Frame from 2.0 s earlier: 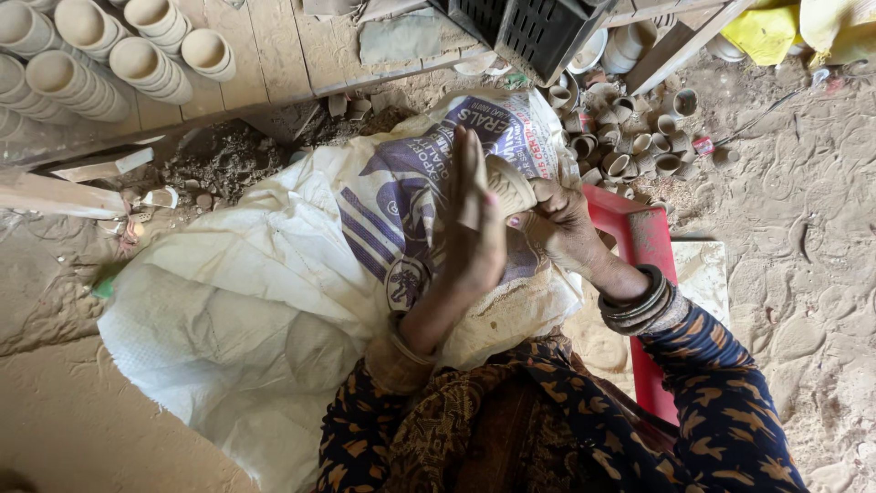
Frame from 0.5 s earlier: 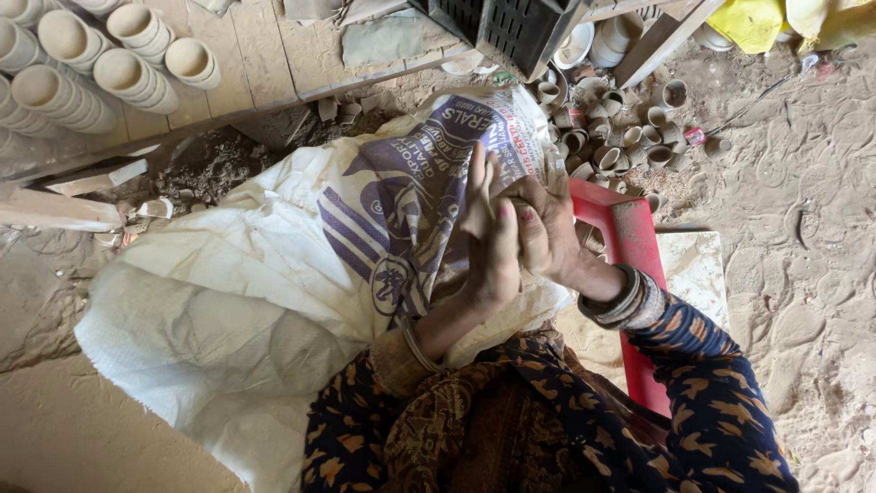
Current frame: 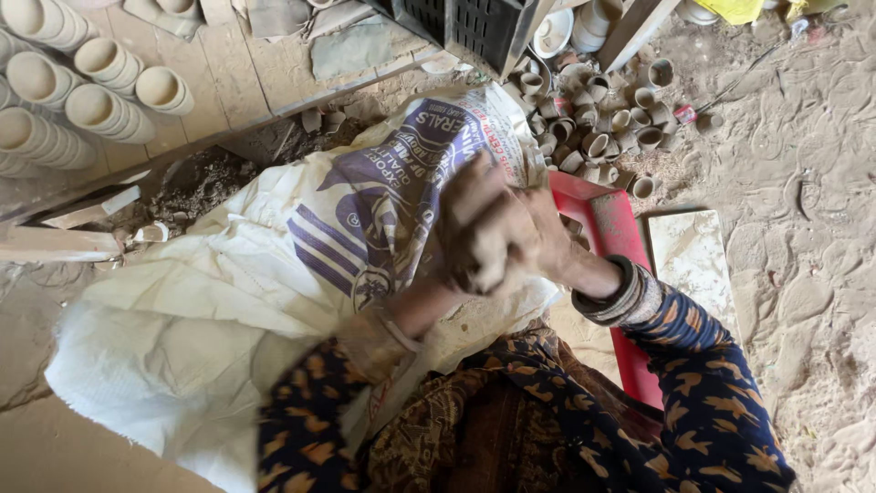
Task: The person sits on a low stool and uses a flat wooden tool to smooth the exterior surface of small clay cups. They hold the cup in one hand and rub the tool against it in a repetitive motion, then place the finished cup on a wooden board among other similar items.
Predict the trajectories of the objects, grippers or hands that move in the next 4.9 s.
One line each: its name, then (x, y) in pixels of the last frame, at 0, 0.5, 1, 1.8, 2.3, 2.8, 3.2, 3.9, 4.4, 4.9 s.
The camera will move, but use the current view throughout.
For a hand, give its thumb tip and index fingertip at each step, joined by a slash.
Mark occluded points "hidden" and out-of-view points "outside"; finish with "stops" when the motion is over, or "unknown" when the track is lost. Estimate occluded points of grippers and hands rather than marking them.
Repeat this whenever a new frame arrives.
small ribbed clay cup: (496, 217) (499, 211) (502, 205) (499, 216) (497, 224) (498, 227) (499, 229) (485, 219) (484, 233) (484, 246)
flat beige smoothing tool: hidden hidden hidden (497, 219) (485, 252) hidden hidden (465, 242) hidden hidden
left hand: (508, 225)/(503, 171) (543, 281)/(556, 237) (485, 151)/(496, 131) (487, 198)/(498, 161) (474, 175)/(510, 154) (554, 263)/(548, 220) (469, 189)/(495, 177) (485, 166)/(512, 161) (500, 220)/(504, 176) (540, 268)/(545, 218)
right hand: (496, 213)/(482, 207) (509, 245)/(492, 247) (504, 210)/(485, 193) (493, 239)/(486, 230) (495, 229)/(498, 211) (504, 261)/(493, 250) (489, 231)/(484, 210) (491, 221)/(491, 202) (498, 232)/(499, 226) (510, 249)/(500, 236)

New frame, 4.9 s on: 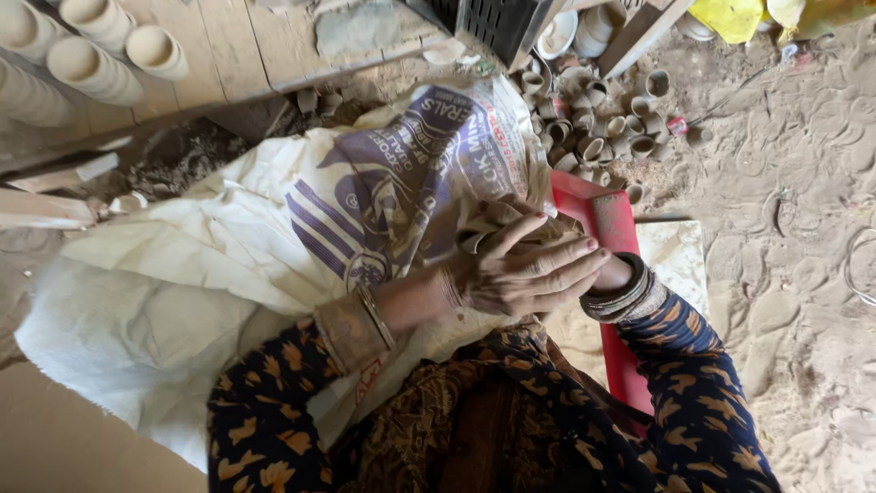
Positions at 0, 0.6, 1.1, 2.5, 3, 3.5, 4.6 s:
small ribbed clay cup: (490, 241) (540, 206) (527, 186) (509, 206) (523, 199) (512, 201) (514, 214)
flat beige smoothing tool: hidden (470, 197) (457, 169) (426, 184) (435, 178) (444, 172) (445, 190)
left hand: (552, 267)/(562, 215) (462, 156)/(480, 148) (468, 178)/(467, 159) (524, 221)/(515, 223) (537, 228)/(532, 214) (516, 229)/(520, 221) (496, 220)/(508, 222)
right hand: (517, 246)/(506, 233) (549, 175)/(510, 181) (552, 149)/(512, 163) (520, 161)/(496, 185) (552, 148)/(511, 165) (516, 179)/(501, 175) (518, 172)/(501, 174)

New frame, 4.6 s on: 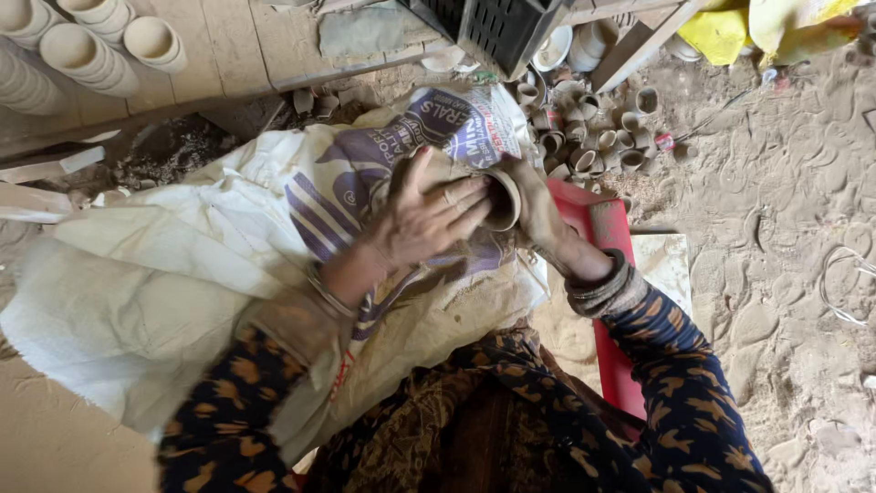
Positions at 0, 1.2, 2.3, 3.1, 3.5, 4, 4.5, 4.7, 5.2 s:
small ribbed clay cup: (498, 200) (518, 189) (466, 197) (482, 215) (480, 214) (476, 210) (473, 206) (492, 183) (548, 119)
flat beige smoothing tool: (431, 171) hidden (478, 229) (488, 237) (491, 232) (494, 226) (498, 219) (461, 207) (392, 185)
left hand: (481, 204)/(494, 206) (506, 218)/(519, 194) (448, 161)/(466, 129) (512, 184)/(521, 146) (482, 188)/(502, 151) (535, 217)/(548, 194) (510, 188)/(507, 131) (531, 205)/(524, 165) (378, 141)/(395, 113)
right hand: (504, 157)/(486, 159) (545, 159)/(505, 159) (471, 202)/(467, 180) (493, 218)/(478, 186) (489, 216)/(473, 193) (482, 209)/(468, 214) (473, 201)/(457, 196) (480, 206)/(463, 209) (504, 166)/(521, 124)

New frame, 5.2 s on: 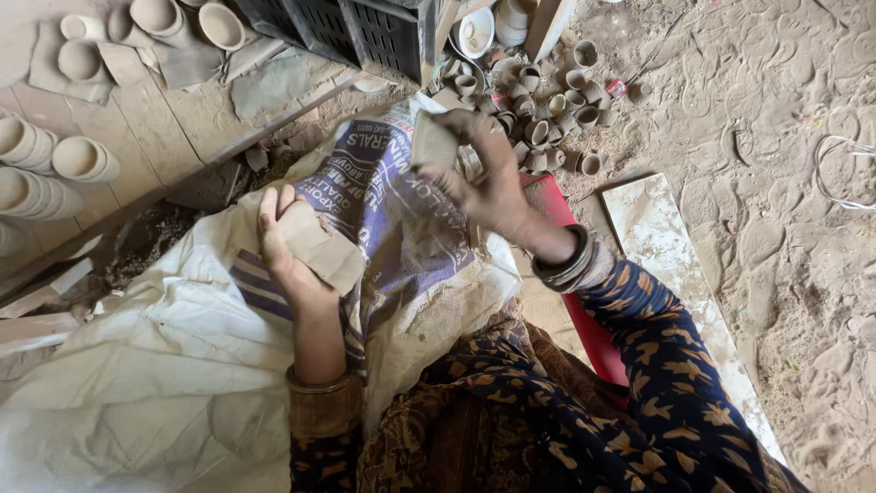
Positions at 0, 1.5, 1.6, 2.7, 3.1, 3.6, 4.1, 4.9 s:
small ribbed clay cup: (437, 145) (451, 214) (452, 209) (434, 225) (435, 208) (424, 228) (411, 222) (425, 222)
left hand: (289, 215)/(304, 177) (284, 254)/(295, 199) (298, 250)/(302, 205) (442, 250)/(440, 217) (405, 226)/(392, 211) (433, 246)/(425, 236) (430, 245)/(427, 243) (425, 242)/(424, 237)
right hand: (410, 202)/(413, 158) (448, 159)/(408, 204) (450, 162)/(413, 213) (444, 200)/(418, 200) (431, 167)/(413, 194) (417, 207)/(407, 194) (399, 211)/(389, 195) (419, 190)/(400, 185)

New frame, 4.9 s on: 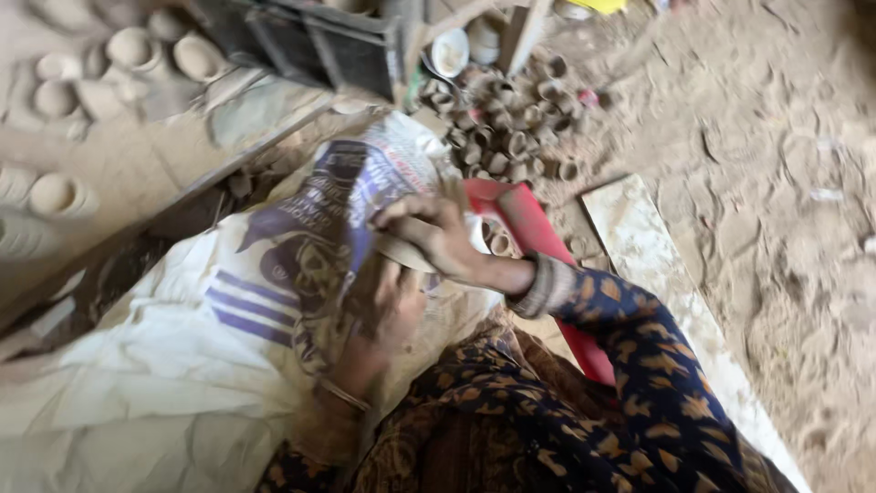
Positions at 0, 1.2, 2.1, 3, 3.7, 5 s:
small ribbed clay cup: (408, 249) (411, 257) (397, 267) (411, 250) (445, 228) (373, 263)
flat beige smoothing tool: hidden (424, 307) (412, 312) (413, 290) (368, 285) (356, 261)
left hand: (410, 269)/(408, 264) (435, 280)/(431, 263) (424, 271)/(419, 255) (417, 264)/(420, 255) (370, 257)/(364, 244) (341, 281)/(355, 251)
right hand: (399, 219)/(381, 217) (403, 257)/(405, 254) (397, 252)/(379, 245) (407, 233)/(392, 226) (437, 188)/(419, 216) (387, 301)/(367, 240)

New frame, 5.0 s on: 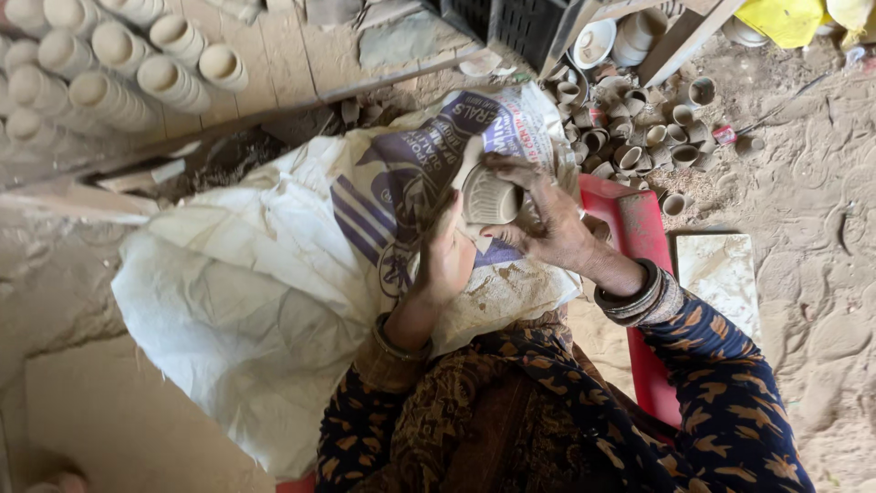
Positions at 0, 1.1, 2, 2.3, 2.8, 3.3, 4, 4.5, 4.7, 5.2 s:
small ribbed clay cup: (493, 197) (501, 220) (517, 208) (502, 220) (521, 206) (507, 206) (485, 207) (517, 212) (509, 212) (490, 214)
flat beige smoothing tool: (468, 192) (475, 209) (498, 201) (466, 220) (494, 202) (464, 199) (426, 195) (440, 195) (444, 195) (455, 195)
left hand: (448, 205)/(470, 182) (449, 209)/(476, 184) (485, 239)/(462, 190) (474, 229)/(447, 181) (483, 241)/(465, 190) (506, 227)/(497, 183) (413, 218)/(448, 158) (508, 225)/(499, 193) (512, 217)/(501, 189) (477, 202)/(481, 182)
right hand: (489, 238)/(499, 172) (491, 247)/(500, 206) (500, 233)/(496, 211) (505, 242)/(486, 228) (520, 223)/(499, 212) (511, 224)/(493, 202) (509, 240)/(496, 219) (516, 222)/(504, 210) (515, 221)/(501, 213) (507, 234)/(496, 219)

